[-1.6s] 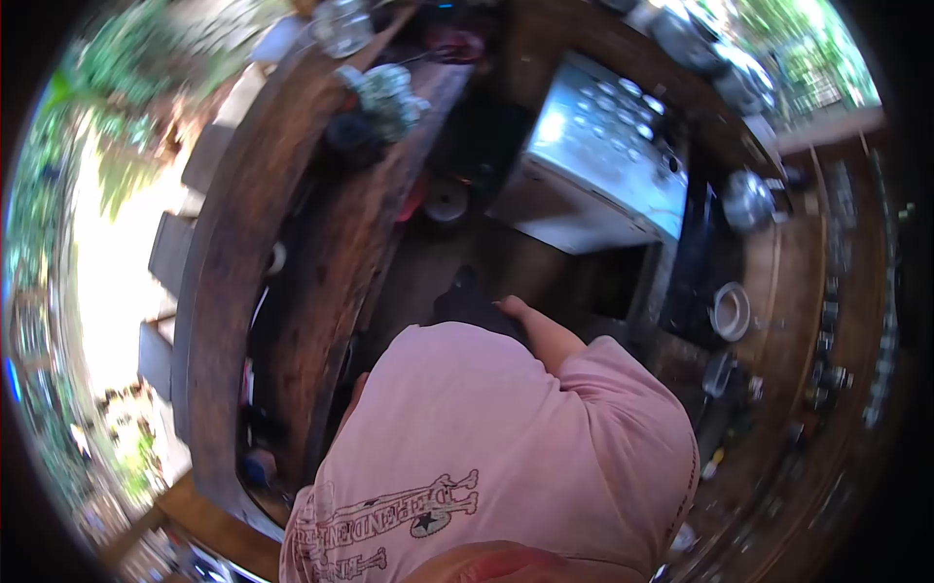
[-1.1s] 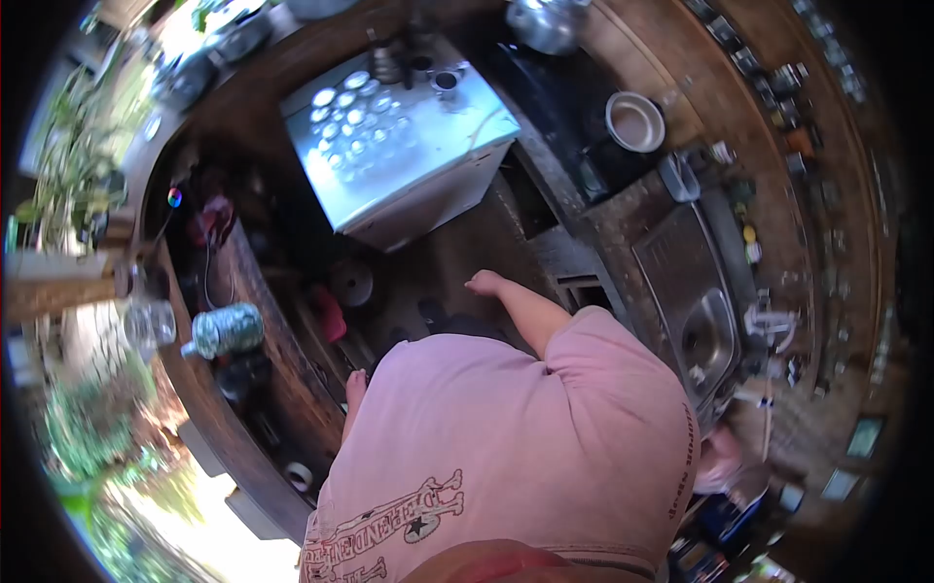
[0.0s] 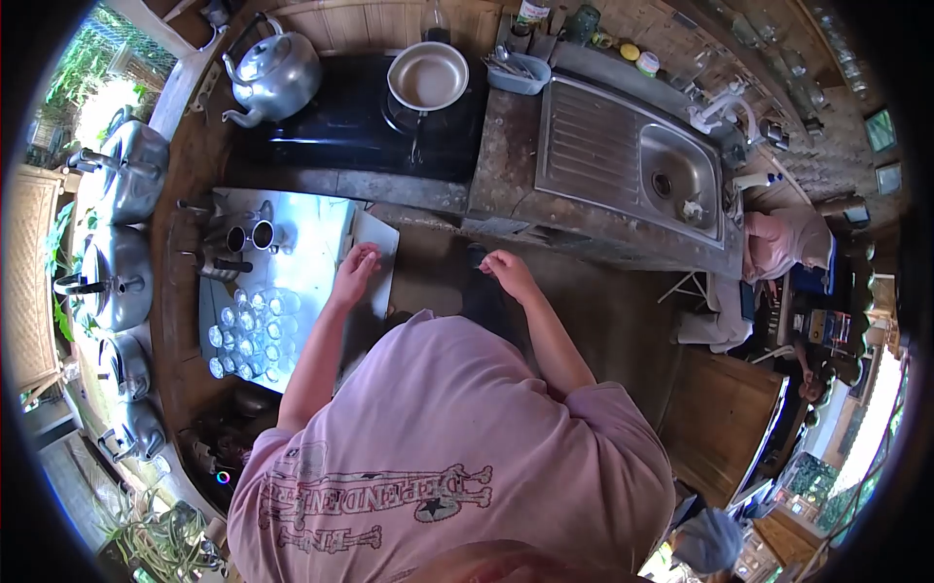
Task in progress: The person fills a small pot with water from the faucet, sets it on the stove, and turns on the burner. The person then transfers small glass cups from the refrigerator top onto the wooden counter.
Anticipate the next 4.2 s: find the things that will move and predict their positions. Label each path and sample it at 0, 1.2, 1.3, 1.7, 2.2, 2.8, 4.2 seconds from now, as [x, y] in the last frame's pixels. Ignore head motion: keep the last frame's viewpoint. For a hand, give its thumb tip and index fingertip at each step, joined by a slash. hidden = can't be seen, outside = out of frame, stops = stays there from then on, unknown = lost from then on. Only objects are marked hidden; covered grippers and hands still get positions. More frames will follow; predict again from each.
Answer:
small metal pot with black handle: [428, 77] [426, 79] [428, 78] [448, 101] [471, 174] [569, 226] [703, 165]
left hand: [371, 250]/[377, 244] [430, 126]/[431, 129] [434, 129]/[434, 130] [462, 182]/[460, 179] [504, 272]/[498, 253] [561, 297]/[563, 297] [705, 213]/[705, 216]
right hand: [488, 254]/[484, 260] [429, 121]/[428, 134] [432, 126]/[431, 136] [489, 175]/[482, 175] [551, 231]/[544, 231] [623, 279]/[615, 277] [709, 118]/[706, 118]

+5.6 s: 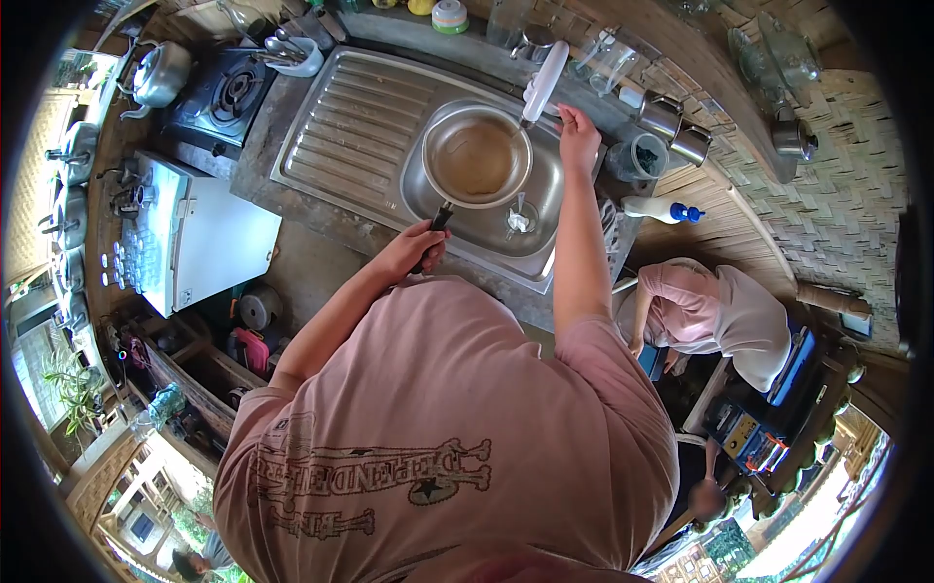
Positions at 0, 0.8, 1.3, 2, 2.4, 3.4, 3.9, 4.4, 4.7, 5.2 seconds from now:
small metal pot with black handle: [476, 157] [482, 163] [485, 168] [485, 167] [485, 167] [484, 169] [483, 169] [482, 171] [480, 175] [457, 186]
left hand: [441, 229]/[447, 234] [445, 233]/[451, 237] [448, 237]/[453, 241] [447, 236]/[453, 240] [447, 235]/[451, 240] [447, 236]/[451, 240] [446, 236]/[450, 240] [447, 238]/[450, 243] [444, 238]/[447, 243] [412, 230]/[420, 239]

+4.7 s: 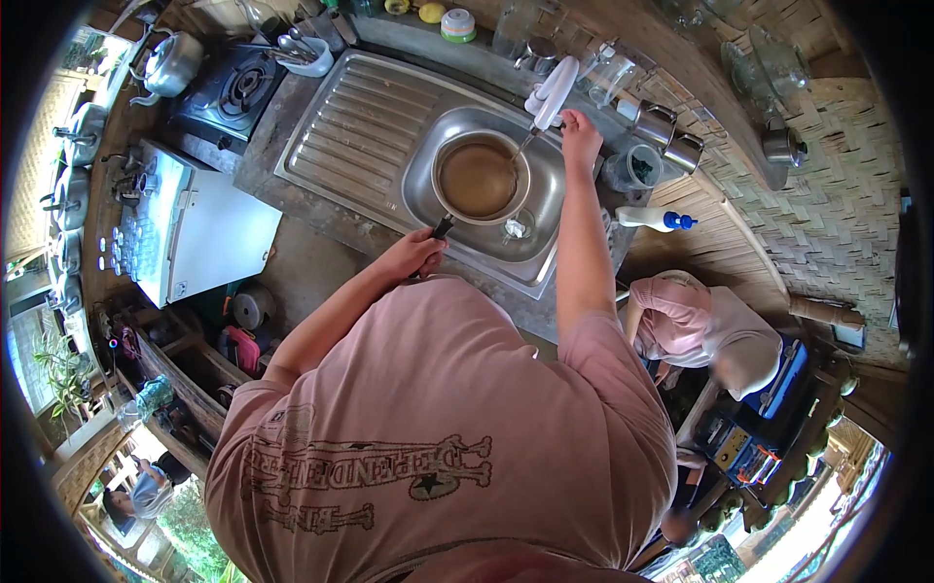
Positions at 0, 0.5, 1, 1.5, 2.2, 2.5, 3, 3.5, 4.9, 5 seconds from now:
small metal pot with black handle: [480, 178] [458, 187] [437, 184] [444, 165] [433, 166] [440, 174] [440, 177] [429, 175] [432, 123] [430, 127]
left hand: [443, 238]/[445, 243] [412, 228]/[419, 237] [392, 216]/[400, 226] [398, 205]/[390, 219] [395, 203]/[397, 211] [396, 209]/[389, 220] [397, 219]/[389, 231] [388, 221]/[384, 232] [400, 213]/[388, 185] [397, 214]/[386, 186]
right hand: [564, 108]/[566, 108] [564, 112]/[576, 108] [558, 128]/[569, 124] [552, 141]/[561, 136] [535, 150]/[541, 144] [502, 157]/[503, 152] [476, 155]/[483, 155] [508, 138]/[518, 147] [502, 147]/[500, 140] [520, 152]/[517, 143]

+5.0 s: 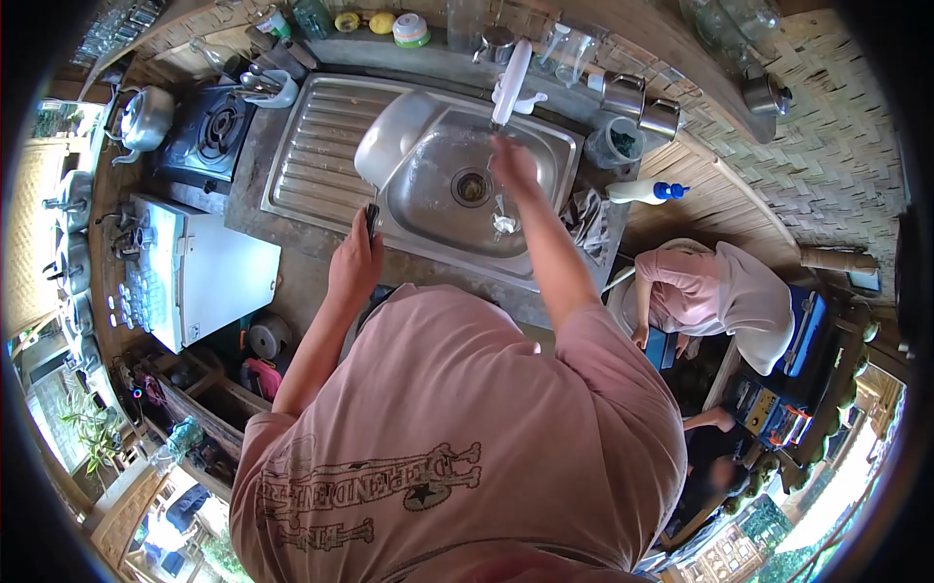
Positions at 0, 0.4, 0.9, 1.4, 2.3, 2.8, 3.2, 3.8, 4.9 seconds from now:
small metal pot with black handle: [395, 140] [415, 150] [441, 150] [448, 156] [451, 166] [456, 171] stops
left hand: [378, 233]/[363, 207] [399, 229]/[404, 218] [422, 227]/[430, 216] [428, 232]/[435, 220] [433, 240]/[439, 232] stops
right hand: [495, 146]/[492, 138] [543, 97]/[549, 88] [534, 104]/[537, 102] [531, 117]/[532, 113] [529, 119]/[531, 115] [532, 111]/[532, 107] [531, 110]/[533, 107] [531, 110]/[534, 107] [529, 64]/[532, 46]

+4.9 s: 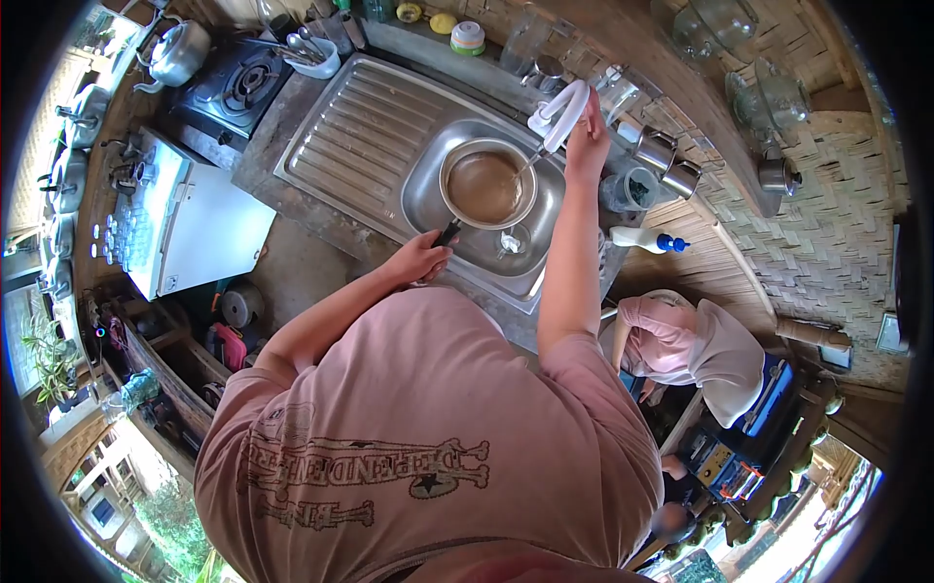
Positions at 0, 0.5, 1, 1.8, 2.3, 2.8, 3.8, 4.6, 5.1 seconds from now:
right hand: [580, 102]/[585, 85] [579, 96]/[584, 81] [561, 140]/[569, 132] [563, 148]/[570, 138] [554, 171]/[560, 166] [556, 174]/[559, 169] [562, 144]/[563, 138] stops

